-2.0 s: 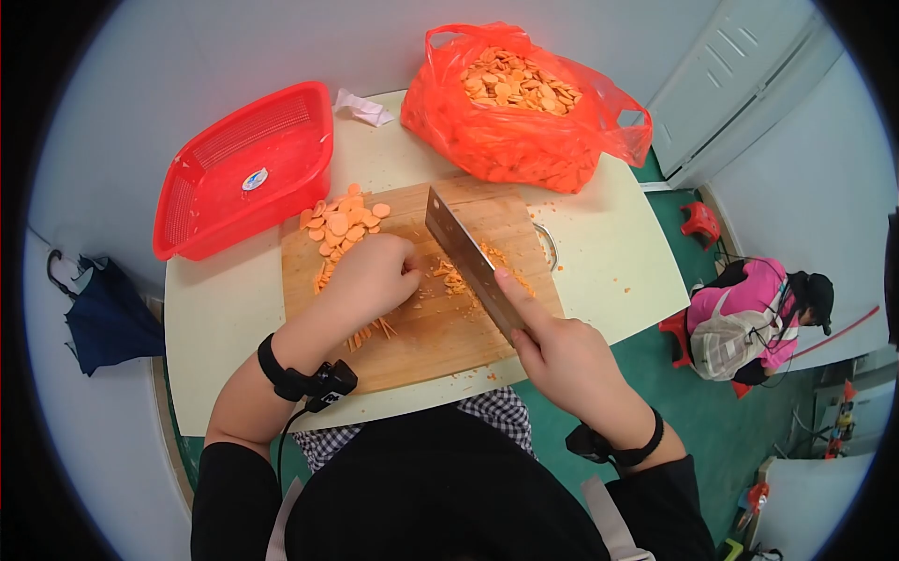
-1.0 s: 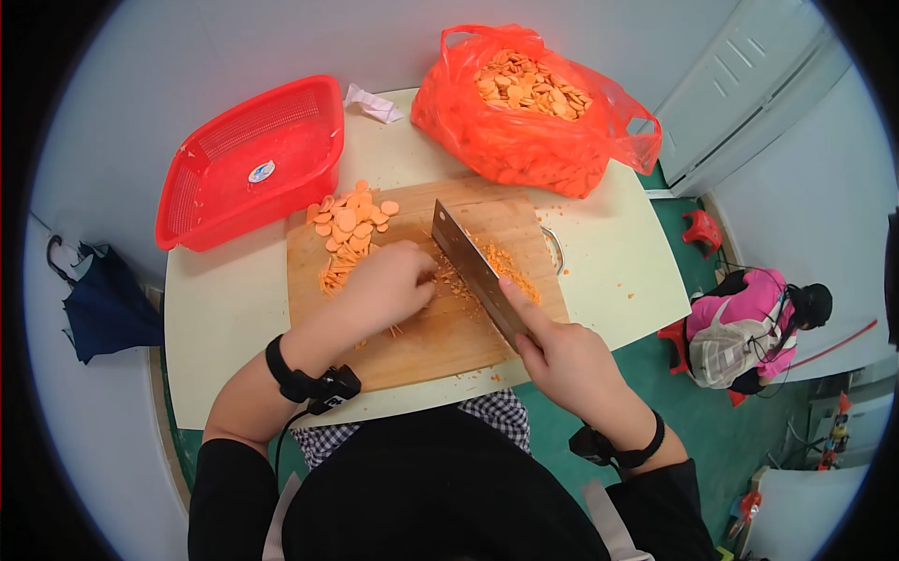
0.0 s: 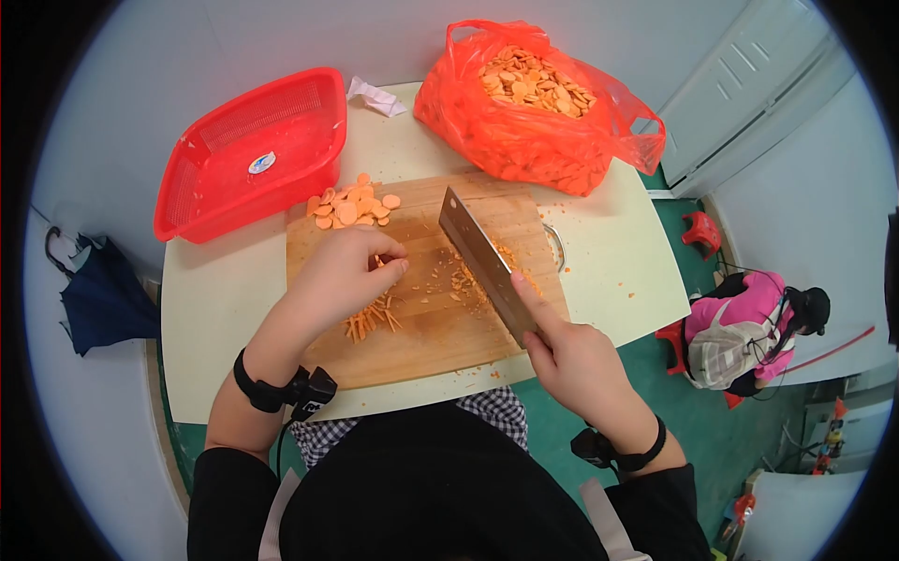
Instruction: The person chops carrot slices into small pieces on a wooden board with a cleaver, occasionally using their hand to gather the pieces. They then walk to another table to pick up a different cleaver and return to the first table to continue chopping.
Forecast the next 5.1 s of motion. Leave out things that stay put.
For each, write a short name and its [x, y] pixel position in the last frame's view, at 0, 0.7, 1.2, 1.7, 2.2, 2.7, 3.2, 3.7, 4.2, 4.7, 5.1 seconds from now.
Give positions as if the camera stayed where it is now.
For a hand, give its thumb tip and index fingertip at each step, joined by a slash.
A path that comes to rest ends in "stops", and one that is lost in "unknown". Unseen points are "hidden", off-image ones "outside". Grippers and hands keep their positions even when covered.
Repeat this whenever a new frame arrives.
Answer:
steel cleaver with black handle: [489, 268] [503, 263] [497, 268] [477, 282] [494, 264] [494, 264] [491, 259] [484, 264] [494, 260] [502, 253] [502, 258]
left hand: [401, 267]/[396, 257] [400, 260]/[395, 252] [399, 260]/[393, 254] [395, 260]/[389, 254] [395, 263]/[389, 257] [376, 216]/[373, 212] [371, 217]/[370, 204] [367, 224]/[366, 208] stops
right hand: [531, 337]/[519, 275] [542, 333]/[533, 269] [541, 335]/[532, 271] [528, 353]/[515, 289] [537, 336]/[528, 273] [536, 333]/[527, 271] [540, 327]/[530, 265] [534, 333]/[522, 270] [539, 332]/[530, 267] [544, 328]/[537, 266] [548, 327]/[541, 264]

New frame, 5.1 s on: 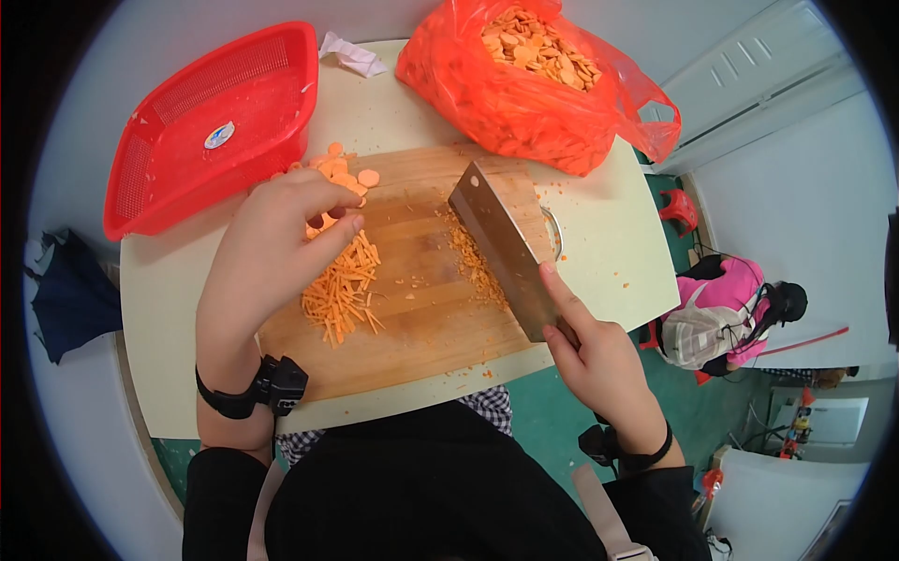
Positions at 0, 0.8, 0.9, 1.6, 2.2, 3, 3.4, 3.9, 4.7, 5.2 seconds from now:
steel cleaver with black handle: [506, 252] [500, 254] [499, 254] [497, 253] [495, 252] [499, 255] [503, 250] [496, 255] [517, 245] [535, 242]

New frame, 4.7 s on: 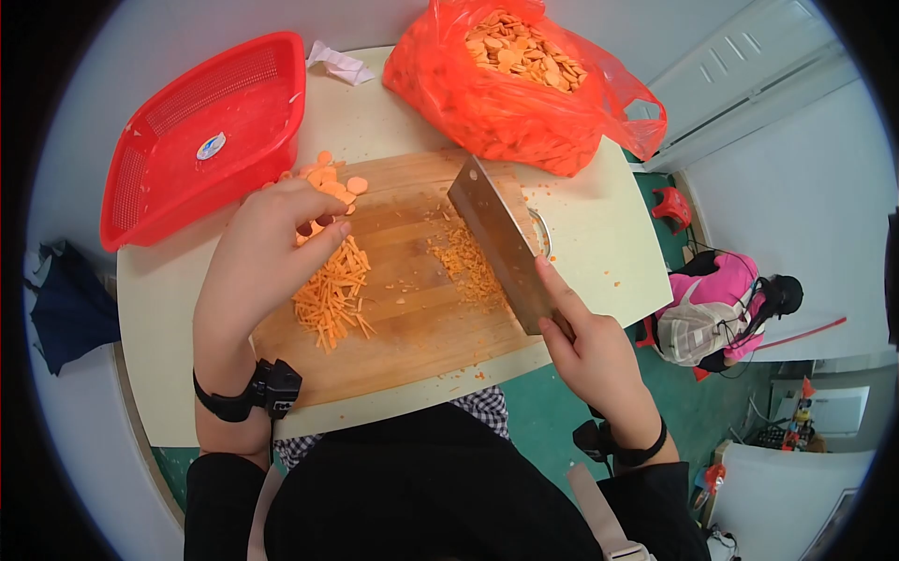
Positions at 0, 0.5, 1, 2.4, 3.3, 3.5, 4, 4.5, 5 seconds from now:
steel cleaver with black handle: [503, 247] [521, 243] [504, 249] [501, 248] [522, 245] [492, 248] [489, 254] [502, 247] [535, 246]
right hand: [547, 325]/[544, 258] [559, 322]/[560, 255] [548, 324]/[546, 257] [542, 328]/[540, 259] [560, 321]/[558, 256] [538, 326]/[534, 258] [533, 333]/[526, 265] [540, 322]/[541, 253] [550, 330]/[550, 256]

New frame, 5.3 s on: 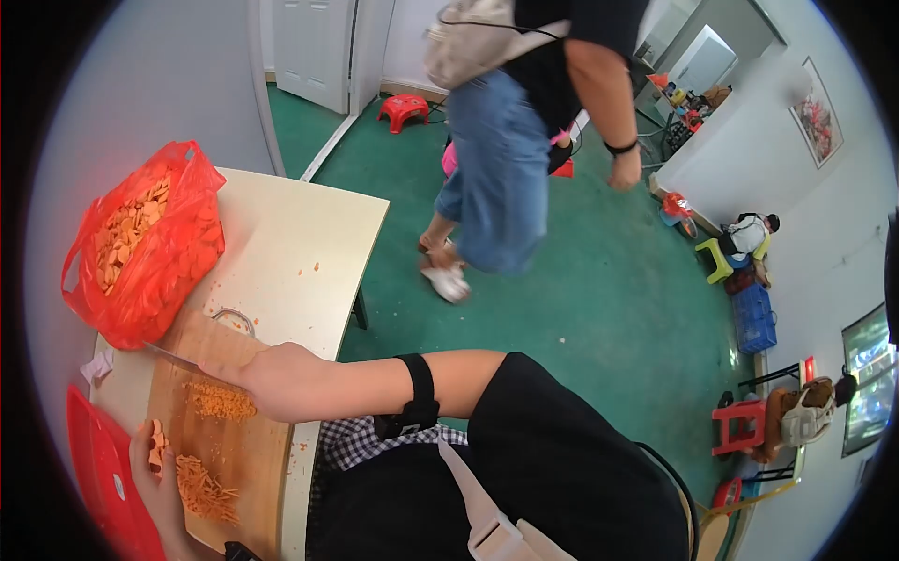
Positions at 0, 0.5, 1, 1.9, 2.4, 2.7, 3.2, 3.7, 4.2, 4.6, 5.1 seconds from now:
steel cleaver with black handle: [190, 367] [198, 375] [195, 362] [163, 327] [175, 357] [171, 355] [170, 317] [201, 327] [205, 335] [186, 375] [190, 351]
left hand: [162, 453]/[147, 427] [126, 404]/[98, 364] unknown
right hand: [264, 391]/[208, 360] [241, 387]/[190, 335] [245, 377]/[201, 324] [207, 345]/[184, 292] [219, 360]/[196, 315] [216, 360]/[194, 314] [210, 340]/[195, 285] [267, 348]/[222, 298] [260, 339]/[208, 327] [270, 371]/[203, 362] [251, 356]/[201, 342]

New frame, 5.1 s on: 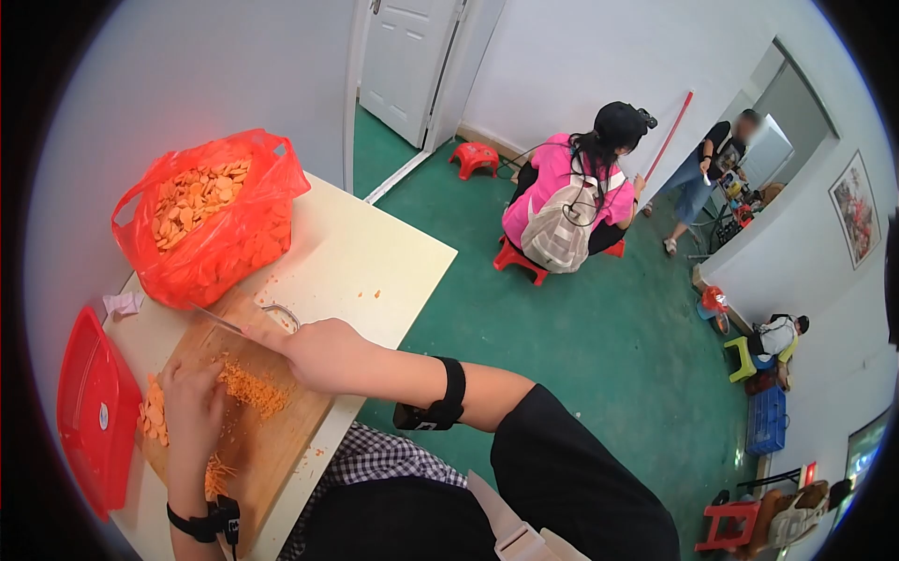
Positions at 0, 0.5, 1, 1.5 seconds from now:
right hand: [299, 357]/[251, 328] [298, 351]/[256, 312] stops

